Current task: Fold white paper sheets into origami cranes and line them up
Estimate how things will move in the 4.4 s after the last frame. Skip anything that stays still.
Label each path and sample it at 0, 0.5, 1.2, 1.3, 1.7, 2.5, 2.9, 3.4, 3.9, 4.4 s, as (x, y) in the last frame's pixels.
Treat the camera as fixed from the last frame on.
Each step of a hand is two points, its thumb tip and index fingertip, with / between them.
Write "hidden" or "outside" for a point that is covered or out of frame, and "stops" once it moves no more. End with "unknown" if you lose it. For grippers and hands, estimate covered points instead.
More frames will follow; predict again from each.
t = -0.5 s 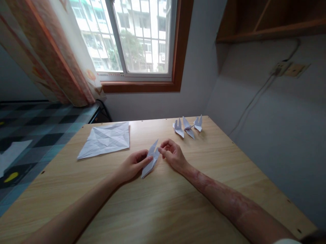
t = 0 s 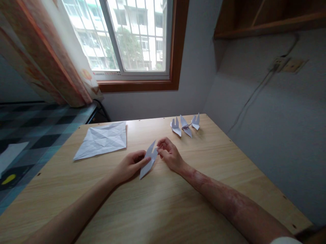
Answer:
white origami crane: (150, 159) (144, 159) (146, 148) (146, 148) (148, 148) (144, 143) (160, 130) (166, 131) stops
left hand: (151, 159)/(151, 162) (150, 155)/(150, 159) (146, 152)/(145, 145) (147, 155)/(144, 143) (144, 150)/(146, 150) (139, 146)/(142, 144) (143, 149)/(143, 146) (146, 152)/(146, 153) stops
right hand: (157, 149)/(158, 147) (157, 147)/(158, 143) (154, 150)/(155, 152) (155, 149)/(156, 151) (158, 146)/(158, 148) (159, 144)/(157, 143) (161, 144)/(164, 132) (164, 145)/(169, 135) (164, 147)/(167, 136) (156, 158)/(153, 145)

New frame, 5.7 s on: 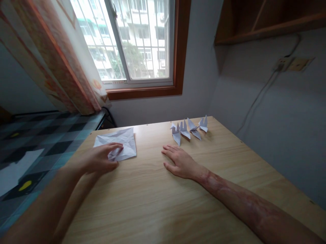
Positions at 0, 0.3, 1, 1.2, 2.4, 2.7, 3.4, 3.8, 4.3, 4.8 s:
creased white paper sheet: (116, 143) (115, 145) (158, 162) (157, 162) (159, 162) (161, 160) (159, 160) (160, 161) (162, 161) (161, 157)
left hand: (116, 160)/(122, 148) (114, 162)/(124, 149) (156, 195)/(166, 164) (142, 191)/(151, 161) (132, 188)/(151, 167) (137, 182)/(159, 160) (148, 162)/(144, 169) (144, 160)/(147, 151) (157, 174)/(162, 157) (158, 171)/(160, 154)
right hand: (165, 164)/(160, 153) (165, 164)/(161, 153) (169, 153)/(166, 149) (167, 160)/(164, 151) (181, 183)/(167, 153) (180, 184)/(167, 155) (178, 173)/(178, 171) (175, 161)/(174, 158) (170, 169)/(165, 155) (165, 166)/(163, 153)

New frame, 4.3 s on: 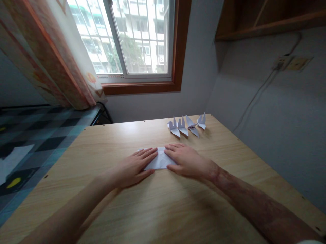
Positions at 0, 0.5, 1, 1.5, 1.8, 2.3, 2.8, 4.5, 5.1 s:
creased white paper sheet: (159, 159) (158, 154) (158, 151) (159, 160) (160, 159) (154, 157) (154, 157) (157, 151) (159, 149)
left hand: (154, 171)/(159, 154) (155, 168)/(157, 151) (149, 152)/(148, 152) (153, 159)/(157, 154) (154, 165)/(164, 161) (150, 158)/(155, 152) (151, 161)/(156, 152) (143, 167)/(149, 164) (149, 148)/(148, 155)
right hand: (167, 167)/(162, 152) (162, 163)/(160, 150) (170, 148)/(167, 148) (171, 150)/(171, 153) (171, 151)/(165, 149) (161, 172)/(155, 152) (151, 169)/(152, 145) (171, 163)/(160, 153) (170, 146)/(172, 138)

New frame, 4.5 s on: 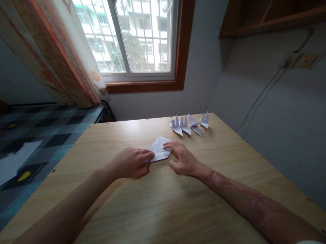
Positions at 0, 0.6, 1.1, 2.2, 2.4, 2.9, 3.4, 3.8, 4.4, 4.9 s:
creased white paper sheet: (159, 149) (161, 147) (162, 155) (158, 158) (160, 155) (163, 157) (162, 157) (162, 157) (162, 157) (158, 156)
left hand: (145, 164)/(151, 161) (151, 145)/(150, 152) (155, 157)/(159, 153) (155, 160)/(161, 148) (155, 159)/(160, 147) (155, 160)/(163, 149) (159, 164)/(164, 156) (156, 168)/(161, 159) (153, 162)/(160, 157) (150, 153)/(158, 144)
right hand: (173, 161)/(163, 151) (172, 144)/(174, 136) (169, 153)/(170, 137) (159, 186)/(158, 156) (158, 197)/(156, 160) (164, 212)/(153, 173) (170, 170)/(165, 164) (173, 170)/(167, 157) (174, 171)/(171, 162) (163, 156)/(164, 145)

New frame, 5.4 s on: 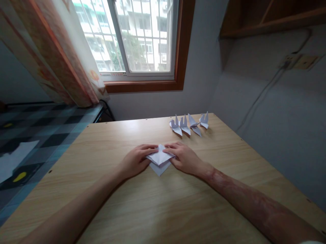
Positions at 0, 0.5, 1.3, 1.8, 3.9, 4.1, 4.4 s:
creased white paper sheet: (160, 159) (160, 160) (160, 157) (164, 153) (159, 155) (158, 152) (157, 150)
left hand: (149, 158)/(160, 152) (154, 159)/(157, 156) (152, 156)/(154, 156) (153, 157)/(159, 155) (154, 158)/(160, 146) (155, 155)/(152, 143) (153, 153)/(151, 146)
right hand: (170, 158)/(161, 152) (166, 162)/(164, 154) (166, 158)/(171, 158) (164, 160)/(169, 144) (167, 159)/(164, 162) (167, 160)/(161, 160) (166, 164)/(158, 160)

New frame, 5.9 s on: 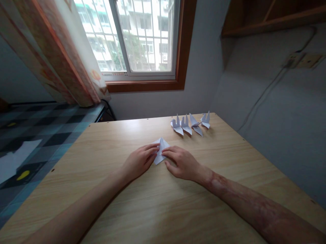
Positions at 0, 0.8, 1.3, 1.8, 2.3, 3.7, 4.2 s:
creased white paper sheet: (160, 150) (161, 150) (161, 152) (164, 155) (163, 158) (162, 161) (162, 157)
left hand: (157, 154)/(162, 151) (158, 161)/(161, 159) (153, 149)/(156, 149) (159, 153)/(158, 152) (160, 153)/(161, 152) (160, 163)/(159, 163) (160, 166)/(156, 163)
right hand: (166, 162)/(160, 157) (173, 159)/(164, 146) (167, 157)/(165, 144) (169, 151)/(169, 155) (168, 151)/(168, 154) (168, 161)/(159, 154) (170, 152)/(168, 144)

